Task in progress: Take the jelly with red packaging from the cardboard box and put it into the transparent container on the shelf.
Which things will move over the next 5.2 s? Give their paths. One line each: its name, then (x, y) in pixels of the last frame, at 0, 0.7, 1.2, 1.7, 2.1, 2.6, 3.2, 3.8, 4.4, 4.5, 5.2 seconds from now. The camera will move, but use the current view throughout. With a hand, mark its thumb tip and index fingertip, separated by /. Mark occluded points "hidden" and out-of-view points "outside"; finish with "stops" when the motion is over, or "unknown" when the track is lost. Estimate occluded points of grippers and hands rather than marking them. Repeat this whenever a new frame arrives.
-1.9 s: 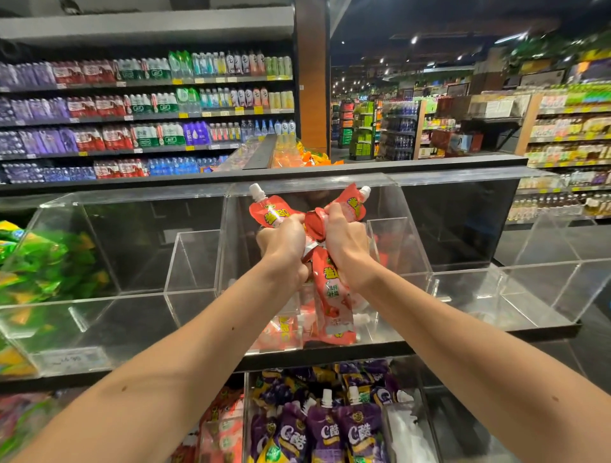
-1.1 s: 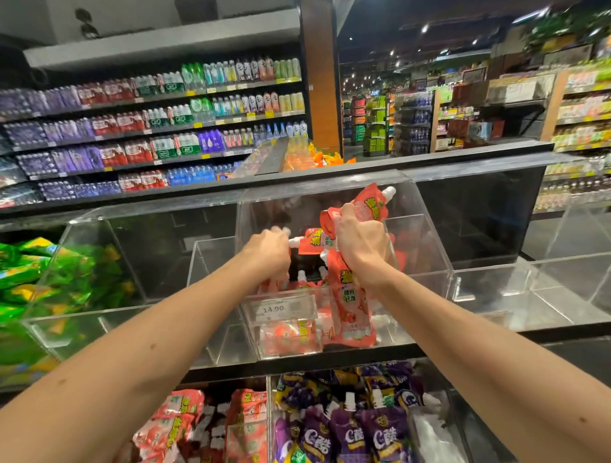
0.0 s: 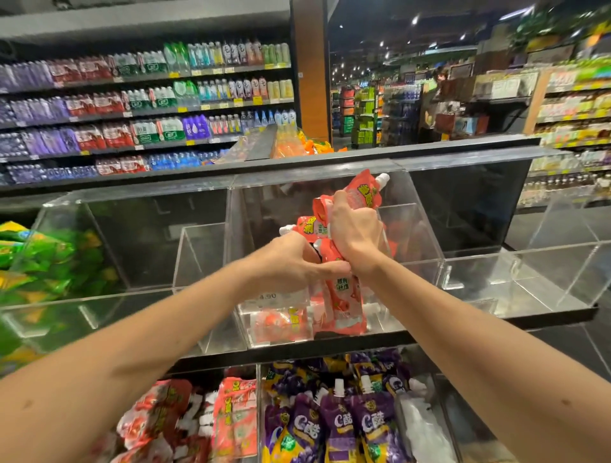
bunch of red jelly pouches: (344, 215) (336, 207) (347, 210) (341, 213) (340, 207) (354, 189) (390, 188) (348, 203) (341, 258) (339, 258) (330, 273)
red jelly pouch: (342, 289) (254, 240) (293, 269) (291, 271) (298, 272) (298, 272) (298, 272) (298, 272) hidden hidden hidden
red jelly pouch: hidden (336, 258) (336, 258) (336, 258) (336, 258) (317, 247) (331, 262) (331, 267) hidden hidden hidden
left hand: (358, 264)/(323, 292) (260, 219)/(253, 235) (292, 260)/(286, 259) (290, 283)/(298, 269) (296, 275)/(329, 251) (310, 257)/(315, 253) (331, 252)/(315, 246) (333, 238)/(336, 230) (298, 261)/(284, 235) (297, 258)/(284, 233) (296, 237)/(295, 207)
right hand: (345, 189)/(338, 223) (354, 177)/(331, 206) (354, 179)/(330, 209) (343, 187)/(334, 210) (355, 181)/(335, 208) (353, 167)/(342, 191) (361, 186)/(366, 189) (333, 179)/(337, 211) (335, 240)/(344, 231) (341, 243)/(346, 233) (294, 251)/(308, 252)

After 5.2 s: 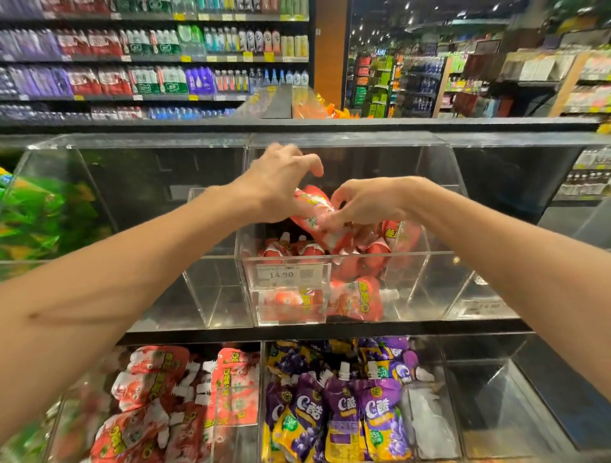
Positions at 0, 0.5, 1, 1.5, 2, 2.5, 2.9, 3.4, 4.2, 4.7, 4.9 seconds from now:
left hand: (318, 210)/(318, 175) (303, 252)/(303, 252) (302, 270)/(303, 267) outside outside outside outside outside outside outside unknown
right hand: (315, 226)/(328, 229) (323, 257)/(311, 262) (324, 256)/(322, 264) outside outside outside outside outside outside outside outside

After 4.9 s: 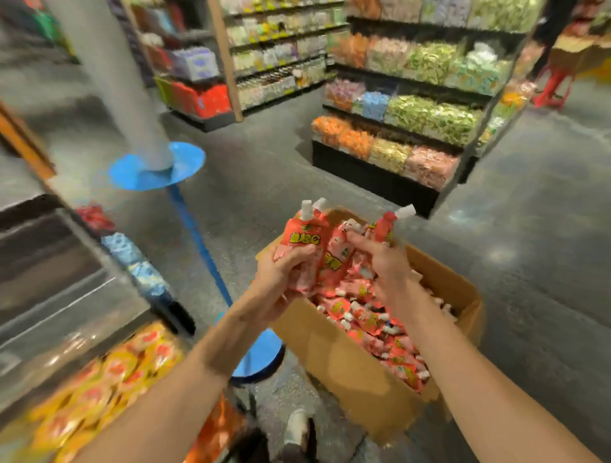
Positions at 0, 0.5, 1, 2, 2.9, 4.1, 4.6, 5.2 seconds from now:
bunch of red jelly pouches: (304, 246) outside hidden hidden outside outside outside outside
bunch of red jelly pouches: (361, 246) outside hidden outside outside outside outside outside
left hand: (325, 256)/(314, 251) outside unknown
right hand: (342, 237)/(343, 233) outside unknown

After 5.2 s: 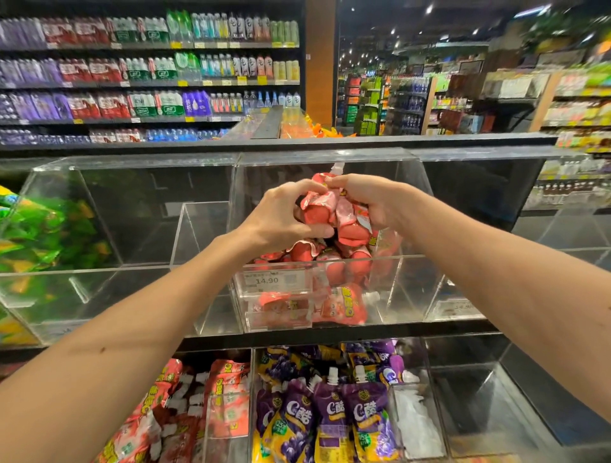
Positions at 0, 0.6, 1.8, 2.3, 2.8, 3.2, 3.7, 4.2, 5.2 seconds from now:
bunch of red jelly pouches: (334, 212) (354, 231) (347, 244) (342, 254) hidden hidden hidden hidden hidden
bunch of red jelly pouches: (353, 221) (358, 226) (360, 245) (357, 261) hidden hidden hidden hidden hidden
left hand: (333, 232)/(329, 189) (343, 250)/(321, 242) (338, 224)/(341, 239) (330, 220)/(340, 220) outside outside outside outside outside
right hand: (325, 184)/(316, 204) (324, 179)/(342, 191) (354, 222)/(349, 219) (347, 225)/(349, 224) outside unknown

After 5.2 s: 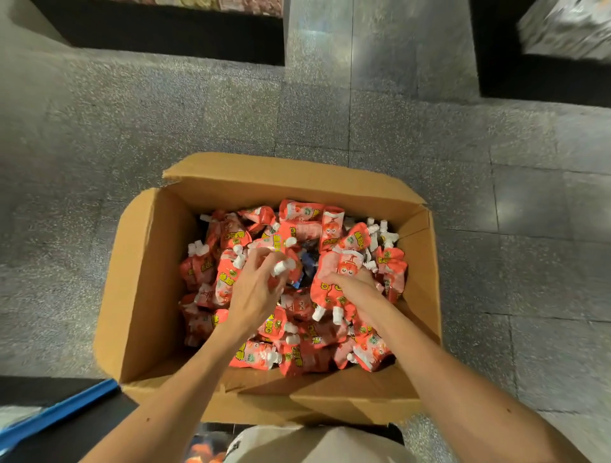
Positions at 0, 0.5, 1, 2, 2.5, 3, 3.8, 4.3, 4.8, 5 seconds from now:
bunch of red jelly pouches: (275, 263) (301, 274) (310, 288) hidden hidden hidden hidden hidden hidden hidden
bunch of red jelly pouches: (336, 279) (352, 296) (358, 302) hidden hidden hidden hidden hidden hidden hidden
left hand: (286, 270)/(285, 262) (317, 294)/(295, 251) (323, 301)/(304, 277) unknown
right hand: (323, 280)/(339, 273) (334, 297)/(366, 272) (344, 304)/(360, 287) unknown

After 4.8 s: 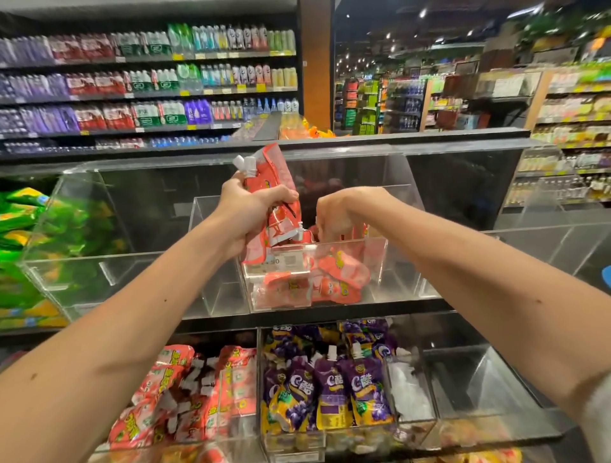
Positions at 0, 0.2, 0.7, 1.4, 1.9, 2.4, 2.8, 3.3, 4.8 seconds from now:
bunch of red jelly pouches: (272, 200) (277, 203) (275, 215) (256, 203) (245, 198) (259, 200) (283, 202) (301, 203) hidden
left hand: (298, 195)/(268, 181) (304, 198)/(277, 188) (307, 207)/(288, 193) (268, 188)/(261, 182) (258, 183)/(246, 173) (278, 180)/(259, 172) (282, 126)/(259, 168) (305, 216)/(305, 184) outside
right hand: (321, 253)/(331, 243) (327, 259)/(338, 249) (279, 177)/(298, 208) (293, 207)/(290, 179) (292, 215)/(285, 212) (283, 233)/(272, 213) (271, 211)/(277, 208) (305, 187)/(299, 200) outside

